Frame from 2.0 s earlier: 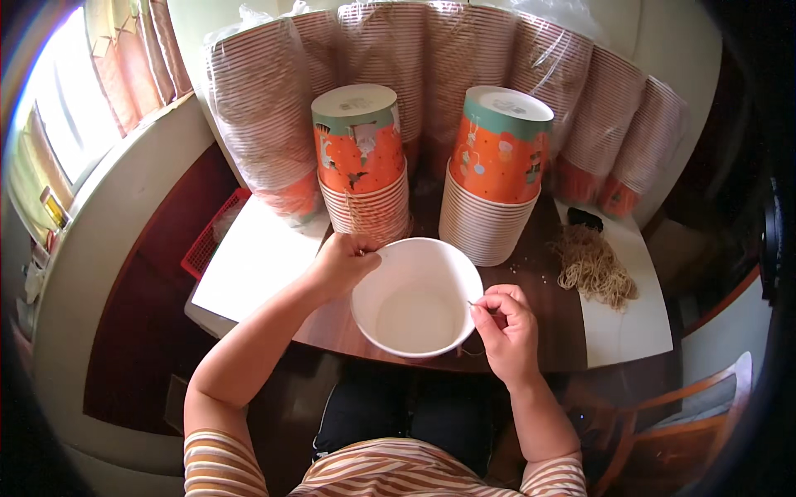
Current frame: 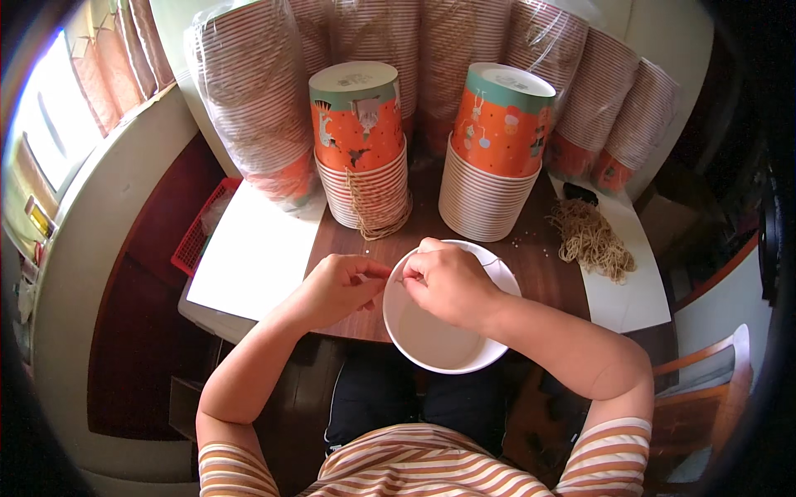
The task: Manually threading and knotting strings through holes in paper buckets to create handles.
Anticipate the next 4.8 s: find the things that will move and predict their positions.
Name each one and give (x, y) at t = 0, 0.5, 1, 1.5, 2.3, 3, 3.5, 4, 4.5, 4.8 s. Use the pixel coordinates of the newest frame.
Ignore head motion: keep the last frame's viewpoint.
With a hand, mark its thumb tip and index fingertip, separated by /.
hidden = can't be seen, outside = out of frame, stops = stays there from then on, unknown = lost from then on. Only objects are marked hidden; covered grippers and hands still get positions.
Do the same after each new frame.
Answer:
orange and green paper bucket: (449, 311) (451, 311) (452, 304) (417, 269) (409, 283) (407, 284) (411, 283) (410, 284) (408, 277) (414, 278)
piece of tan twine: (402, 281) (396, 279) (385, 289) (404, 307) (386, 293) (376, 291) (378, 284) (384, 287) (388, 302) (398, 294)
left hand: (381, 284)/(390, 278) (386, 288)/(388, 282) (342, 297)/(349, 300) (352, 312)/(358, 318) (380, 287)/(389, 285) (378, 306)/(388, 301) (372, 313)/(379, 306) (377, 316)/(383, 308) (390, 336)/(383, 327) (392, 345)/(386, 339)
right hand: (409, 280)/(414, 281) (406, 283)/(406, 275) (388, 343)/(416, 302) (447, 316)/(446, 300) (394, 302)/(392, 294) (388, 279)/(388, 266) (393, 316)/(391, 305) (413, 308)/(402, 289) (414, 335)/(407, 332) (422, 346)/(416, 342)

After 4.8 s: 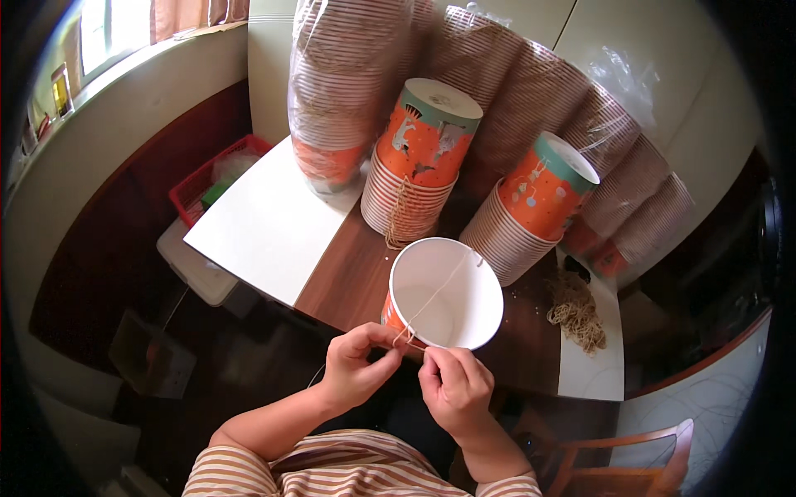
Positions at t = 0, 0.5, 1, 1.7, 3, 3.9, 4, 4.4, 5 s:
orange and green paper bucket: (443, 296) (416, 280) (400, 280) stops
piece of tan twine: (424, 306) (388, 290) (378, 292) (383, 293) (374, 290) (378, 284) stops
left hand: (402, 351)/(400, 344) (403, 346)/(398, 341) (398, 347)/(396, 341) (397, 350)/(401, 340) (385, 344)/(390, 338) (385, 337)/(392, 330) (387, 339)/(394, 331) (396, 348)/(395, 331) (388, 339)/(388, 337)
right hand: (430, 359)/(430, 354) (417, 349)/(415, 340) (419, 341)/(411, 333) (417, 343)/(405, 339) (416, 337)/(412, 334) (415, 334)/(407, 331) (412, 337)/(406, 331) stops

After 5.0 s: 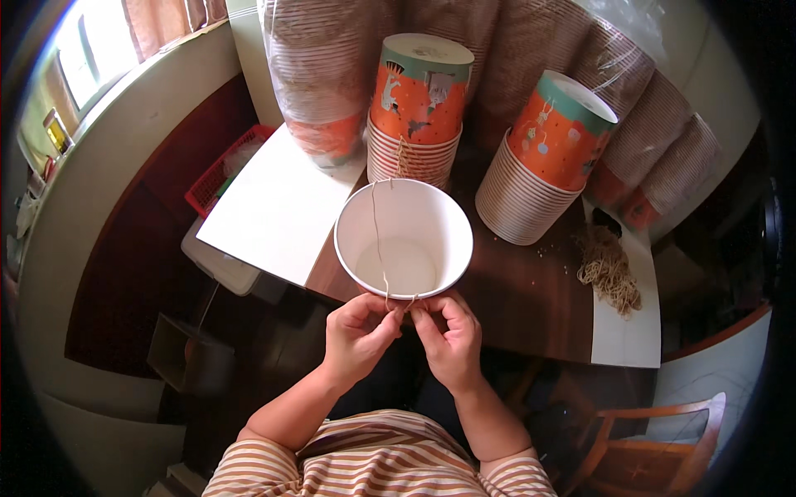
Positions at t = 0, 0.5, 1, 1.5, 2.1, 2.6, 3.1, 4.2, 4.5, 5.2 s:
orange and green paper bucket: (403, 242) (404, 241) (406, 242) (405, 241) (405, 243) (404, 241) (405, 241) (410, 239) (413, 241) (424, 267)
piece of tan twine: (379, 252) (379, 252) (382, 252) (385, 256) (383, 262) (386, 261) (370, 266) (371, 261) (372, 254) (394, 262)
left hand: (398, 312)/(399, 310) (401, 311)/(402, 305) (397, 311)/(399, 310) (391, 314)/(399, 313) (393, 321)/(396, 329) (390, 333)/(393, 340) (398, 339)/(398, 328) (400, 331)/(406, 322) (392, 326)/(392, 314) (366, 223)/(381, 192)
right hand: (417, 309)/(418, 304) (418, 309)/(421, 304) (418, 309)/(423, 305) (421, 310)/(422, 306) (402, 323)/(400, 315) (421, 305)/(417, 301) (415, 307)/(409, 301) (412, 298)/(403, 303) (420, 304)/(413, 310) (501, 250)/(483, 247)

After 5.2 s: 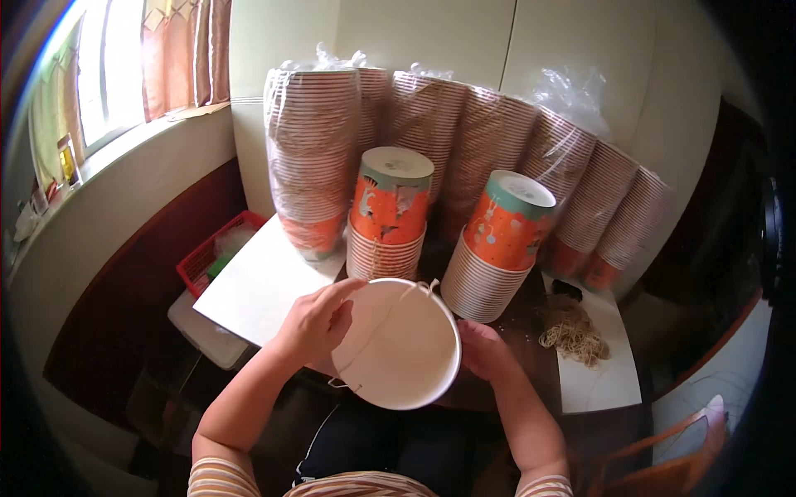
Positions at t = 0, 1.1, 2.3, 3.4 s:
orange and green paper bucket: (396, 343) (458, 285) (403, 154) (387, 188)
piece of tan twine: (371, 339) (431, 347) (377, 212) (371, 246)
left hand: (348, 307)/(359, 283) (426, 374)/(433, 363) (395, 326)/(399, 305) (381, 277)/(362, 236)
right hand: (462, 326)/(447, 325) (480, 347)/(496, 333) (458, 164)/(455, 148) (424, 182)/(426, 173)

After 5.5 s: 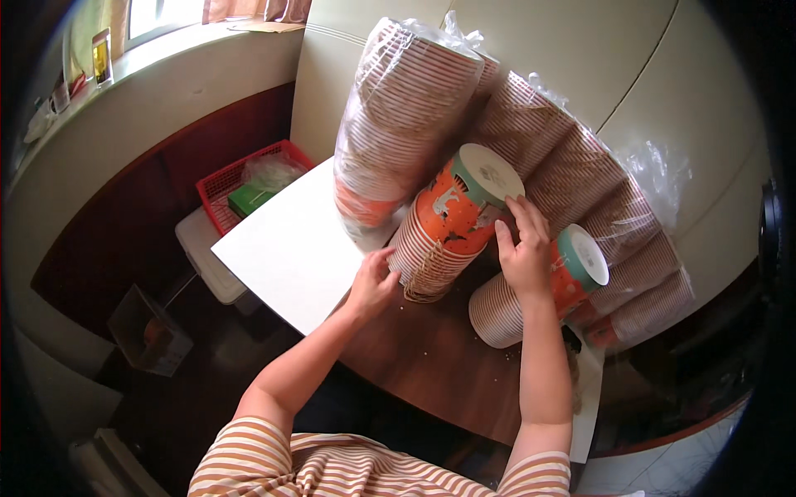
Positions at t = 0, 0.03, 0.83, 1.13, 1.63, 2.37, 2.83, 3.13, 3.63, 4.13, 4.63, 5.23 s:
orange and green paper bucket: (570, 271) (570, 271) (566, 276) (604, 250) (517, 346) (464, 364) stops
piece of tan twine: hidden hidden hidden hidden hidden hidden hidden (536, 360) (643, 332) (676, 337) (550, 403) (472, 418)
left hand: (398, 272)/(393, 251) (399, 278)/(394, 258) (392, 335)/(397, 327) (390, 334)/(395, 327) (408, 340)/(409, 334) (454, 313)/(456, 310) (452, 316)/(452, 296) (396, 331)/(405, 323) (393, 338)/(398, 330) (377, 339)/(382, 333) (452, 433)/(456, 431) (434, 432)/(432, 436)
right hand: (505, 223)/(515, 200) (507, 225)/(518, 201) (576, 266)/(588, 264) (622, 238)/(631, 237) (557, 384)/(558, 365) (505, 391)/(502, 389) (539, 350)/(543, 348) (537, 345)/(541, 344) (698, 292)/(694, 291) (738, 271)/(736, 270) (501, 426)/(501, 423) (450, 438)/(450, 429)

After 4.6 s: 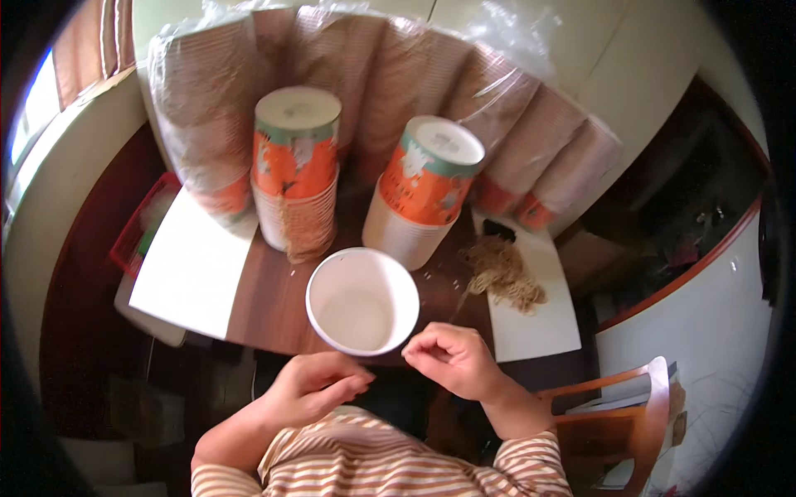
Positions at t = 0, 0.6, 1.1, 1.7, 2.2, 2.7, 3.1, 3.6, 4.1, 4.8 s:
piece of tan twine: (458, 311) (392, 356) (391, 357) (392, 359) (392, 358) (392, 356) (392, 354) (366, 370) (383, 351) (333, 282)
left hand: (359, 381)/(367, 377) (362, 383)/(366, 387) (354, 385)/(362, 389) (360, 397)/(362, 397) (358, 396)/(356, 392) (357, 397)/(354, 395) (359, 392)/(358, 388) (344, 389)/(357, 371) (329, 300)/(335, 287) (315, 292)/(315, 278)
right hand: (410, 356)/(409, 352) (379, 384)/(368, 376) (372, 386)/(370, 382) (372, 393)/(373, 389) (369, 393)/(370, 387) (370, 393)/(367, 385) (373, 389)/(372, 380) (375, 377)/(371, 365) (359, 300)/(359, 301) (333, 281)/(336, 281)

